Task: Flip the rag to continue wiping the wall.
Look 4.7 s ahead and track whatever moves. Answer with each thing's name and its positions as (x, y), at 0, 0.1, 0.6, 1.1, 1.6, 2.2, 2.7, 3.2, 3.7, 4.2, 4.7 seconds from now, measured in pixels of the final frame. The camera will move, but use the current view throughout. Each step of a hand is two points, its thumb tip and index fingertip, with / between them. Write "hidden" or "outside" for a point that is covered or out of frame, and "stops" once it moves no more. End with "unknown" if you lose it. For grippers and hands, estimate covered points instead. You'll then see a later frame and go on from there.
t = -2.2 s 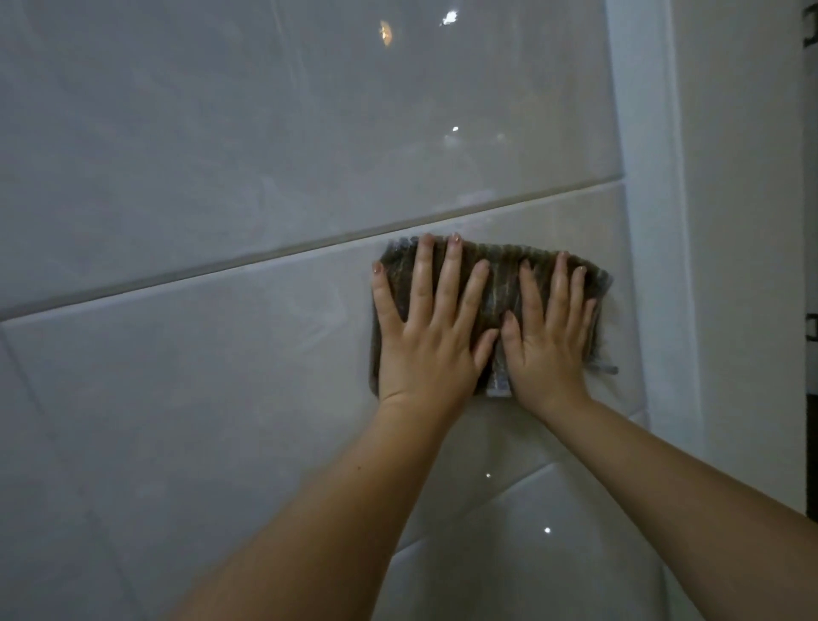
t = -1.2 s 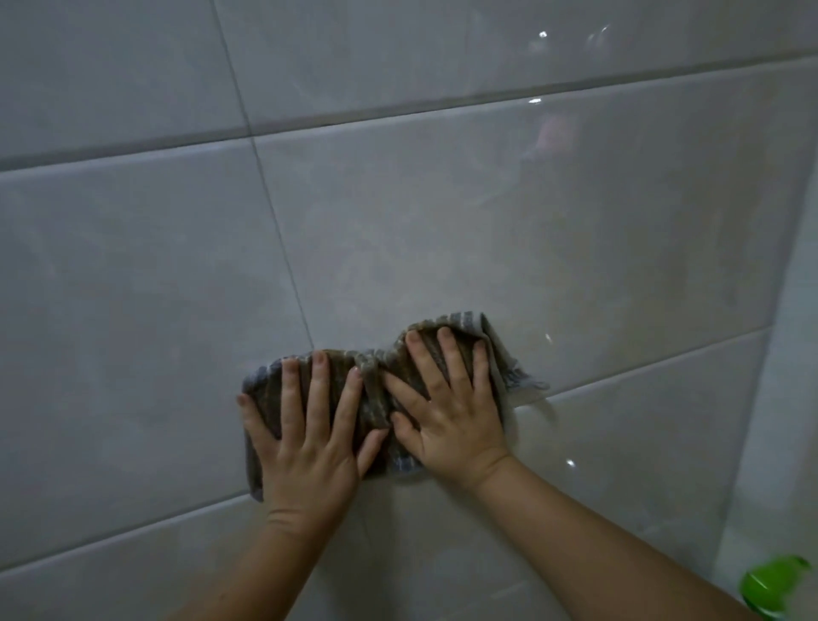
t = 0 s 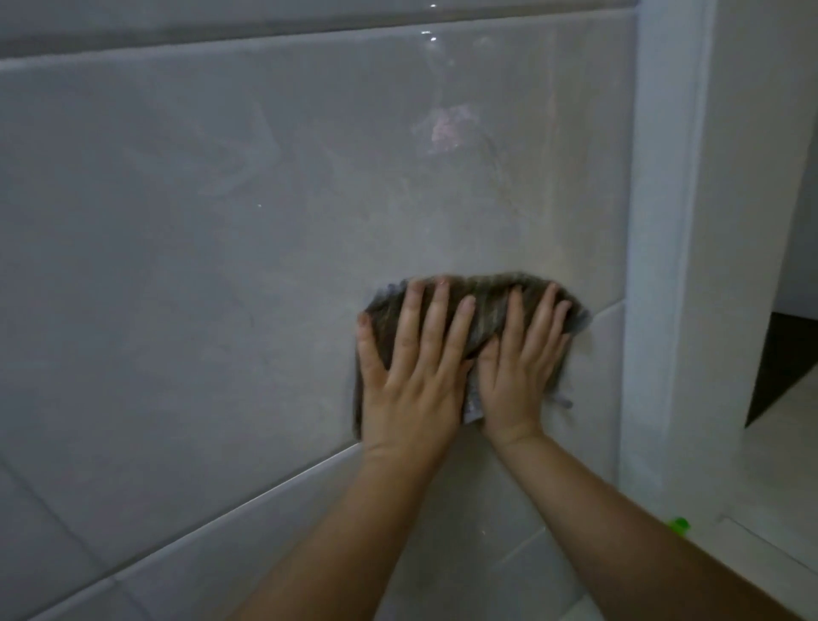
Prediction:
striped brown-gray rag: (483, 328) (447, 359) (365, 460) (454, 456) (499, 424) (524, 421) (506, 514) (341, 524) (353, 578) (274, 603) (252, 595)
left hand: (450, 362)/(448, 303) (421, 388)/(416, 330) (324, 530)/(325, 464) (433, 513)/(431, 460) (470, 475)/(479, 425) (496, 483)/(507, 431) (469, 567)/(487, 513) (301, 563)/(298, 501) outside/(314, 576) outside/(226, 589) (259, 619)/(208, 585)
right hand: (486, 333)/(507, 294) (459, 357)/(481, 316) (407, 428)/(435, 378) (488, 410)/(524, 376) (541, 382)/(576, 354) (557, 391)/(587, 362) (537, 493)/(569, 472) (379, 482)/(438, 441) (398, 526)/(444, 491) (322, 533)/(370, 481) (286, 530)/(324, 467)

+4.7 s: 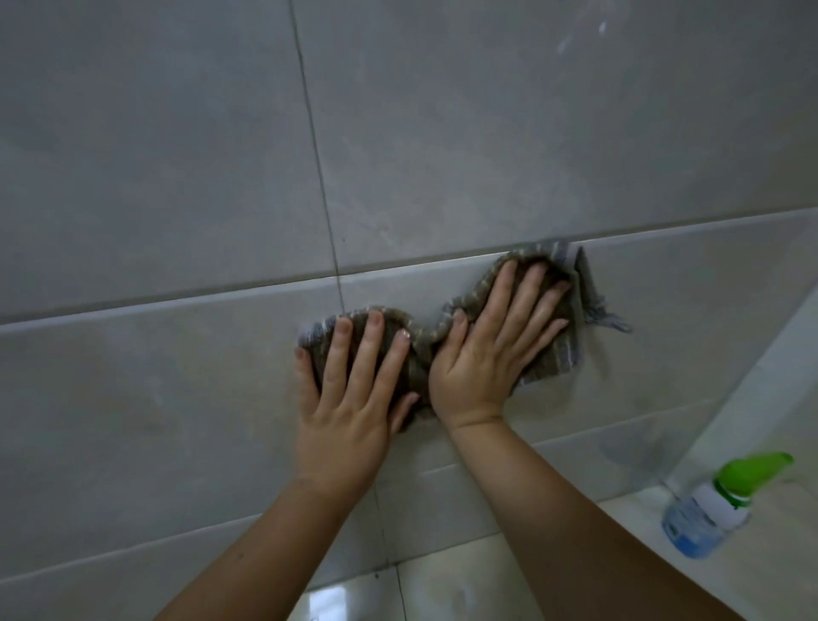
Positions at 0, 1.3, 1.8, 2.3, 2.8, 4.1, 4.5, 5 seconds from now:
striped brown-gray rag: (423, 352) (518, 419) (383, 426) (216, 374) (214, 361) (59, 364) outside outside
left hand: (411, 380)/(395, 326) (464, 453)/(502, 415) (344, 445)/(349, 403) (150, 417)/(101, 325) (188, 417)/(104, 327) (26, 383)/outside outside outside
right hand: (468, 306)/(512, 264) (569, 399)/(602, 398) (441, 394)/(493, 388) (267, 385)/(320, 310) (250, 369)/(304, 298) (96, 372)/(94, 297) (20, 386)/outside outside

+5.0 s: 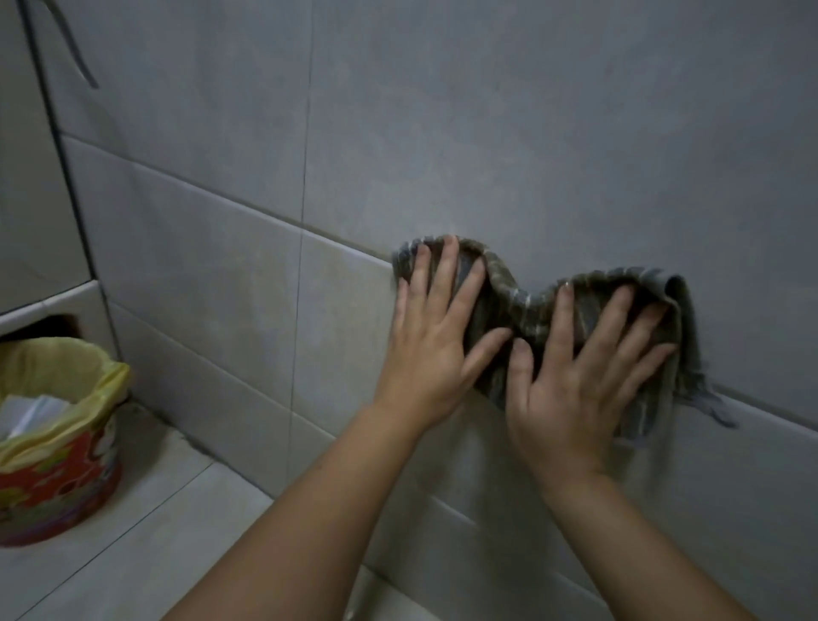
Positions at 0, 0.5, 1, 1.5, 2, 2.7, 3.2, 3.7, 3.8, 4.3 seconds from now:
striped brown-gray rag: (529, 328) (457, 282) (369, 282) (306, 263) (281, 245) (268, 242) (262, 238) (254, 230) (253, 229) (263, 302)
left hand: (499, 327)/(475, 257) (413, 305)/(393, 235) (340, 291)/(327, 229) (277, 266)/(259, 212) (253, 240)/(236, 204) (257, 234)/(235, 193) (253, 230)/(230, 189) (234, 206)/(210, 171) (237, 208)/(211, 174) (254, 277)/(226, 238)
right hand: (524, 337)/(573, 291) (427, 304)/(435, 254) (349, 315)/(342, 267) (301, 288)/(308, 264) (286, 292)/(258, 248) (297, 252)/(307, 220) (293, 227)/(295, 213) (288, 266)/(258, 227) (274, 278)/(249, 233) (294, 337)/(270, 298)

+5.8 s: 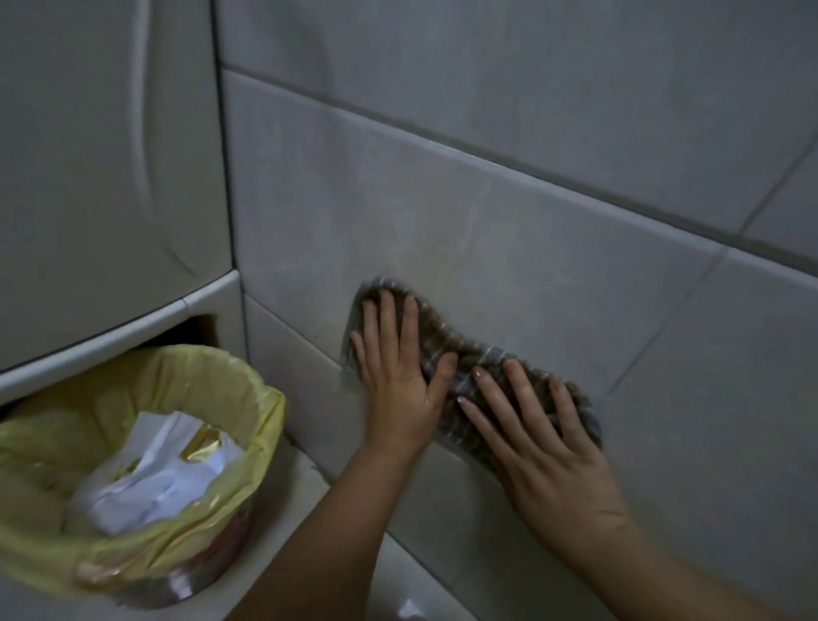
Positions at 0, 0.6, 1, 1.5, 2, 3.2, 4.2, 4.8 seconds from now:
striped brown-gray rag: (464, 378) (367, 210) (328, 288) (334, 214) (311, 301) (339, 375) (436, 476) (436, 450)
left hand: (450, 346)/(411, 295) (345, 179)/(312, 137) (313, 271)/(282, 239) (310, 185)/(280, 159) (299, 289)/(271, 269) (330, 363)/(302, 333) (424, 455)/(385, 418) (423, 431)/(389, 394)
right hand: (514, 443)/(482, 386) (377, 268)/(369, 198) (347, 346)/(332, 290) (346, 264)/(327, 198) (321, 346)/(305, 290) (357, 434)/(343, 384) (469, 544)/(450, 485) (467, 532)/(438, 473)

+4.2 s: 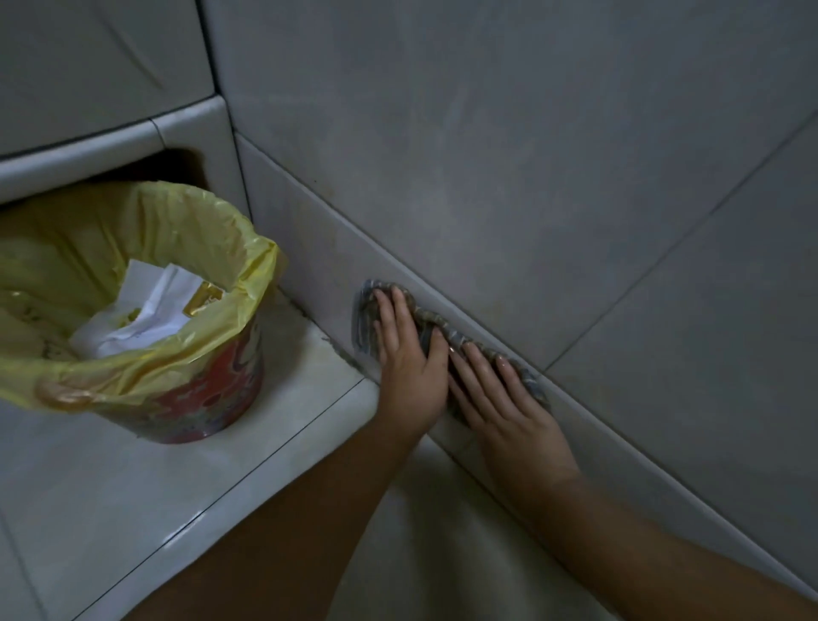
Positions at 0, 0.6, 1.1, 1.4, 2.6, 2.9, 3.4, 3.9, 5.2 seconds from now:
striped brown-gray rag: (447, 346) (449, 314) (469, 283) (416, 318) (495, 366) (480, 322) (469, 319) (447, 260) (611, 469)
left hand: (436, 324)/(393, 280) (435, 295)/(397, 248) (461, 259)/(398, 203) (412, 297)/(363, 252) (498, 351)/(440, 288) (482, 289)/(422, 226) (492, 302)/(434, 230) (461, 246)/(401, 185) (633, 462)/(543, 375)
right hand: (478, 416)/(463, 356) (477, 400)/(450, 339) (504, 353)/(475, 292) (451, 384)/(422, 332) (553, 457)/(514, 395) (525, 393)/(494, 331) (525, 405)/(504, 340) (488, 343)/(463, 285) (672, 575)/(640, 496)

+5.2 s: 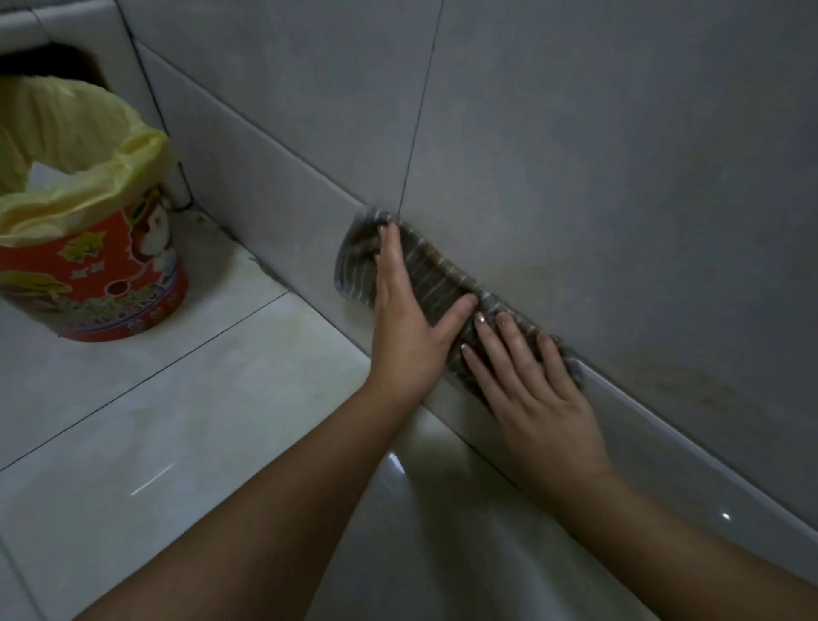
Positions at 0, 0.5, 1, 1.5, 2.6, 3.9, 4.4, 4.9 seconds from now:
striped brown-gray rag: (452, 305) (405, 320) (449, 381) (541, 353) (709, 449) (631, 384) outside (660, 387)
left hand: (470, 295)/(389, 221) (413, 312)/(355, 256) (456, 370)/(399, 309) (560, 345)/(473, 265) (763, 444)/(635, 323) (672, 386)/(577, 283) outside/(754, 14) (710, 397)/(607, 285)
right hand: (503, 390)/(483, 332) (436, 390)/(422, 342) (497, 448)/(469, 399) (603, 448)/(565, 386) (806, 584)/(754, 481) (685, 482)/(657, 411) (795, 353)/outside (723, 500)/(690, 421)

